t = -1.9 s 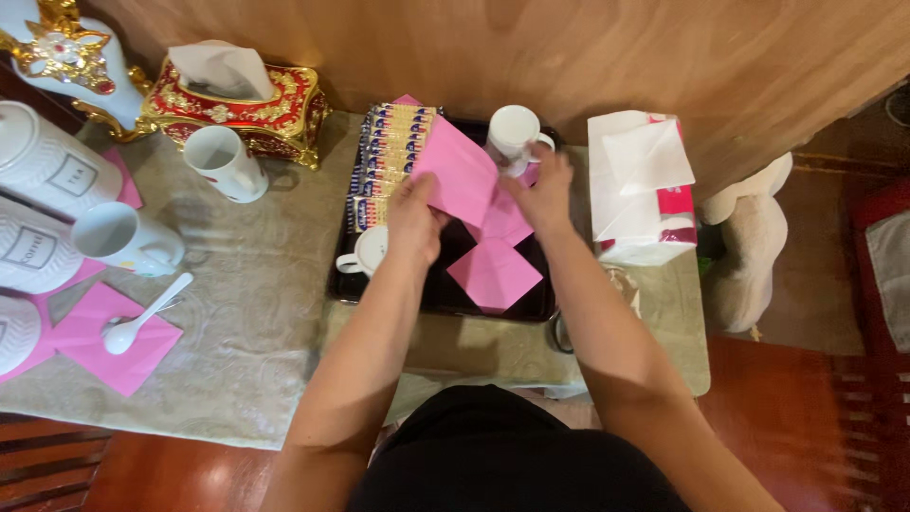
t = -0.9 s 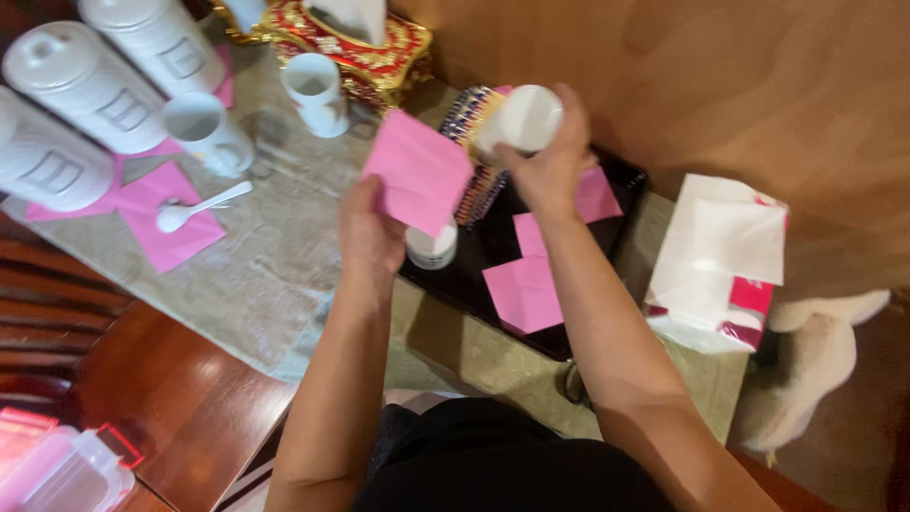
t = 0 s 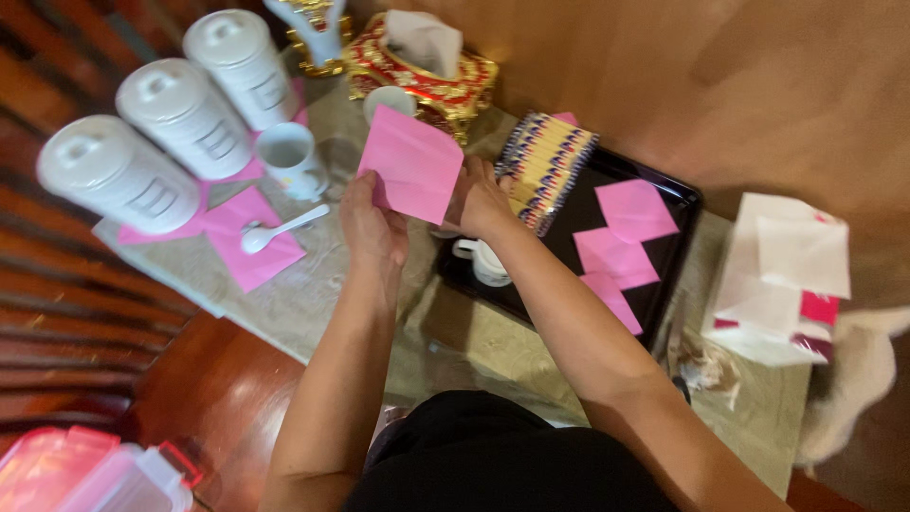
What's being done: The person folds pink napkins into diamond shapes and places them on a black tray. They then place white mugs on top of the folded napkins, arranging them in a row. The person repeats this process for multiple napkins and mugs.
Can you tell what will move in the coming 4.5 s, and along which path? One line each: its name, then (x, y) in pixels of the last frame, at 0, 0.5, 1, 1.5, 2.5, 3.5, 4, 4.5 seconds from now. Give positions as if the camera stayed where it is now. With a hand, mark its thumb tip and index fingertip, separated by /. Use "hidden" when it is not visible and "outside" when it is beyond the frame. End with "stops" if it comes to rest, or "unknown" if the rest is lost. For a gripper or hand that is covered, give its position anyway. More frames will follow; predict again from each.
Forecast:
pink paper napkin: (411, 165) (614, 257) (617, 323) stops
pink paper napkin: (616, 257) (623, 256) (630, 255) (635, 255) (648, 258) (647, 237) (656, 237) (658, 236)
left hand: (366, 170)/(371, 162) (592, 234)/(592, 229) (614, 291)/(584, 284) (613, 252)/(613, 223) (633, 258)/(637, 237) (620, 230)/(619, 221) (628, 235)/(639, 213) (627, 224)/(645, 203)
right hand: (438, 229)/(456, 167) (647, 225)/(650, 211) (672, 243)/(667, 231) (658, 255)/(662, 235) (658, 253)/(658, 224) (687, 238)/(682, 218) (669, 258)/(666, 229) (675, 250)/(673, 225)

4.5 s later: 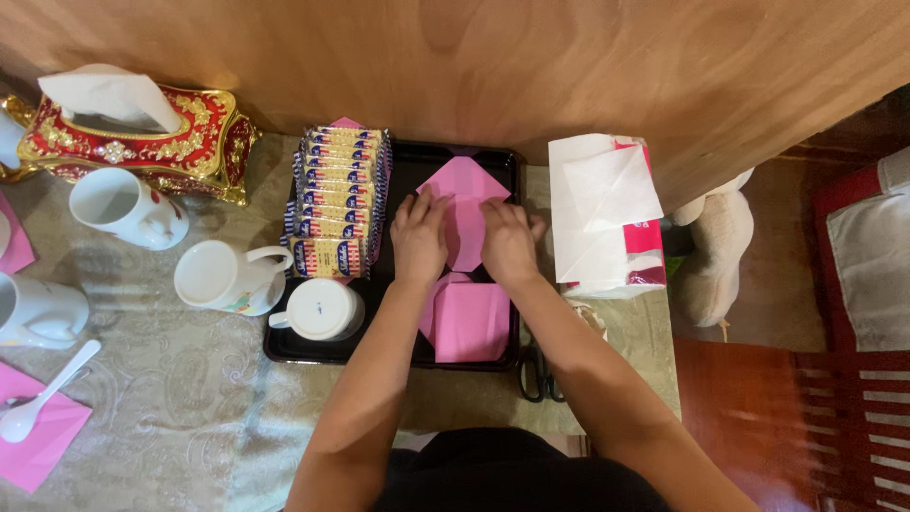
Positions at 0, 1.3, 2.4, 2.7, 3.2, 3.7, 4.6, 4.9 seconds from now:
pink paper napkin: (472, 321) (472, 321) (451, 309) (458, 312) (434, 282) (409, 199) (467, 311) (464, 313)
pink paper napkin: (464, 232) (461, 251) stops
pink paper napkin: (429, 309) (463, 266) (444, 270) (444, 270) (476, 291) (457, 280) (466, 261) (464, 264)
left hand: (439, 224)/(447, 198) (428, 260)/(431, 250) (424, 292)/(428, 288) (427, 297)/(430, 299) (410, 293)/(404, 292) (379, 223)/(377, 210) (431, 263)/(435, 250) (427, 266)/(431, 258)
right hand: (496, 231)/(484, 207) (480, 302)/(467, 289) (475, 290)/(473, 261) (477, 305)/(476, 283) (488, 279)/(496, 255) (484, 298)/(498, 265) (503, 322)/(502, 301) (506, 321)/(497, 299)

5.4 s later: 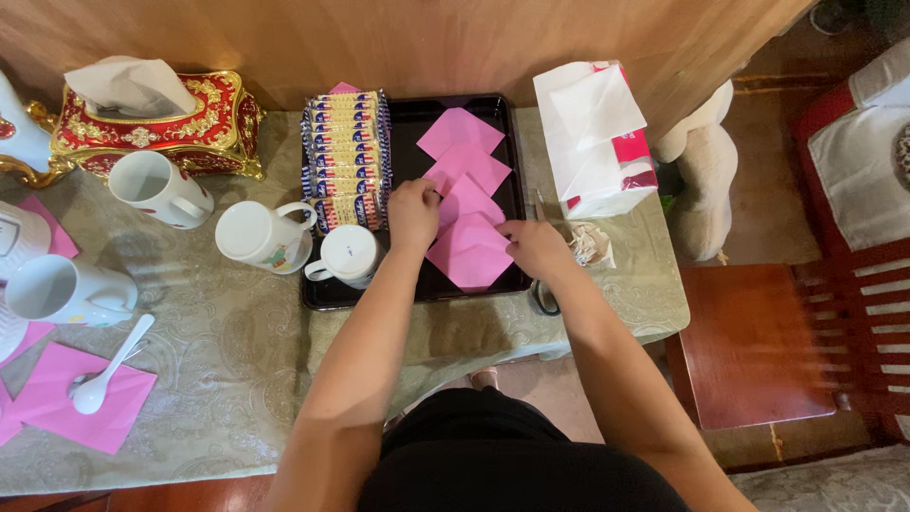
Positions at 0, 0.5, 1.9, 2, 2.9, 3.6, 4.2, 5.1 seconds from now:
pink paper napkin: (471, 168) (471, 168) (471, 168) (471, 168) (471, 168) (471, 168) (454, 160) (463, 161)
pink paper napkin: (468, 203) (464, 197) (466, 216) (465, 216) (450, 207) (443, 181) (465, 165) (465, 165)
left hand: (433, 194)/(435, 187) (440, 210)/(435, 208) (430, 212)/(428, 210) (434, 217)/(436, 211) (476, 272)/(475, 240) (479, 270)/(473, 236) (475, 263)/(469, 239) (455, 243)/(449, 209)
right hand: (510, 249)/(498, 230) (506, 253)/(503, 244) (513, 254)/(503, 240) (511, 253)/(503, 240) (496, 206)/(502, 192) (494, 192)/(475, 175) (494, 178)/(489, 152) (462, 250)/(460, 211)

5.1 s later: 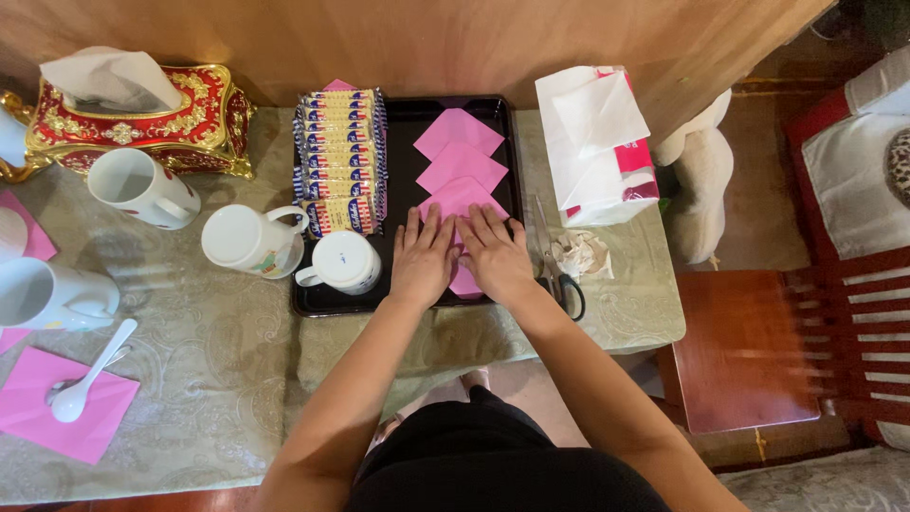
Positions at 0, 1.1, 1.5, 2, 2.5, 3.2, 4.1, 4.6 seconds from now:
left hand: (455, 250)/(450, 216) (486, 190)/(477, 164) (484, 185)/(476, 162) (433, 251)/(437, 223) (440, 273)/(439, 247) (452, 234)/(452, 206) (439, 178)/(423, 153) (456, 155)/(427, 129)
right hand: (463, 257)/(461, 218) (466, 260)/(469, 229) (465, 260)/(465, 226) (511, 226)/(503, 213) (516, 257)/(503, 245) (477, 228)/(466, 200) (489, 173)/(481, 137) (496, 157)/(488, 126)

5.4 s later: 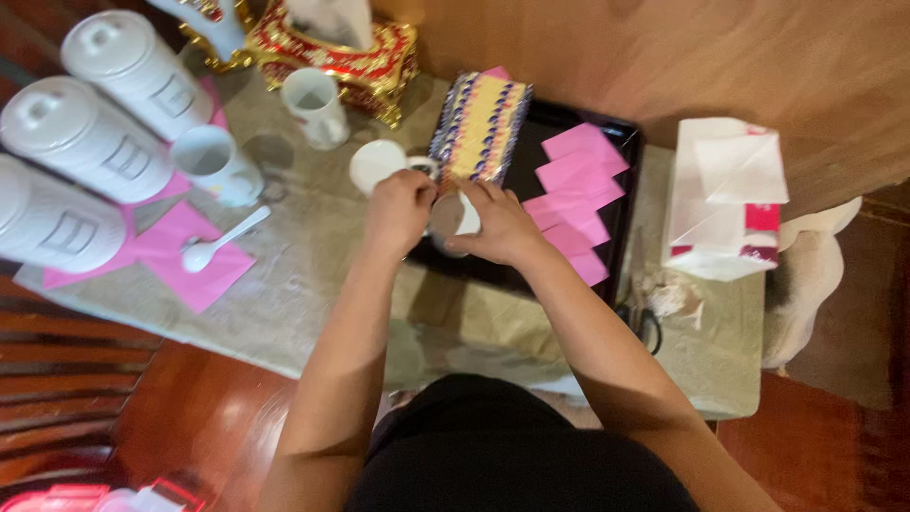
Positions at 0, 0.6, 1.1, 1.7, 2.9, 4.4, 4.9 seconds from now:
white mug with colorful print: (380, 169) (380, 169) (380, 169) (380, 169) (380, 169) (421, 161) (612, 166)
white mug with faint purple print: (454, 220) (486, 213) (574, 151) (599, 126) (590, 128) (609, 128) (609, 128)
left hand: (431, 185)/(432, 181) (435, 216)/(431, 202) (517, 168)/(509, 141) (603, 207)/(594, 173) (600, 210)/(591, 178) (407, 205)/(399, 174) (559, 226)/(571, 201)
right hand: (453, 244)/(460, 177) (461, 215)/(490, 166) (569, 161)/(595, 112) (591, 133)/(634, 81) (586, 149)/(627, 97) (416, 172)/(441, 106) (601, 167)/(655, 109)

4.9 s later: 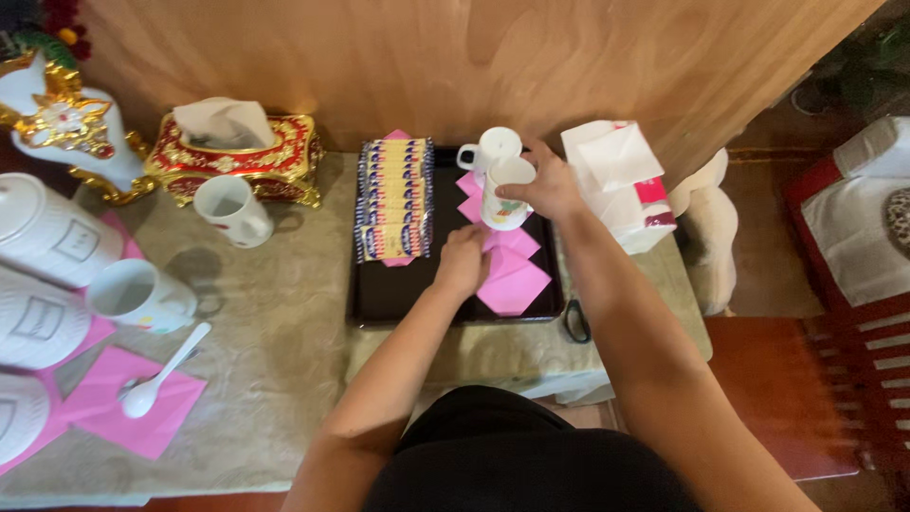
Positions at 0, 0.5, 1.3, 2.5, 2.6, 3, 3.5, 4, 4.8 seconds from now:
white mug with flower print: (142, 296) (142, 296) (142, 296) (142, 296) (142, 296) (144, 308) (252, 257) (450, 237) (532, 220)
left hand: (486, 255)/(488, 230) (528, 270)/(519, 244) (528, 269)/(521, 245) (280, 285)/(276, 278) (258, 292)/(254, 286) (165, 340)/(162, 334) (279, 289)/(271, 277) (444, 250)/(424, 224) (502, 244)/(511, 243)
right hand: (500, 195)/(525, 136) (509, 201)/(528, 150) (502, 213)/(523, 154) (280, 258)/(278, 257) (260, 266)/(260, 268) (178, 313)/(186, 327) (283, 261)/(283, 279) (468, 222)/(474, 242) (542, 235)/(549, 175)

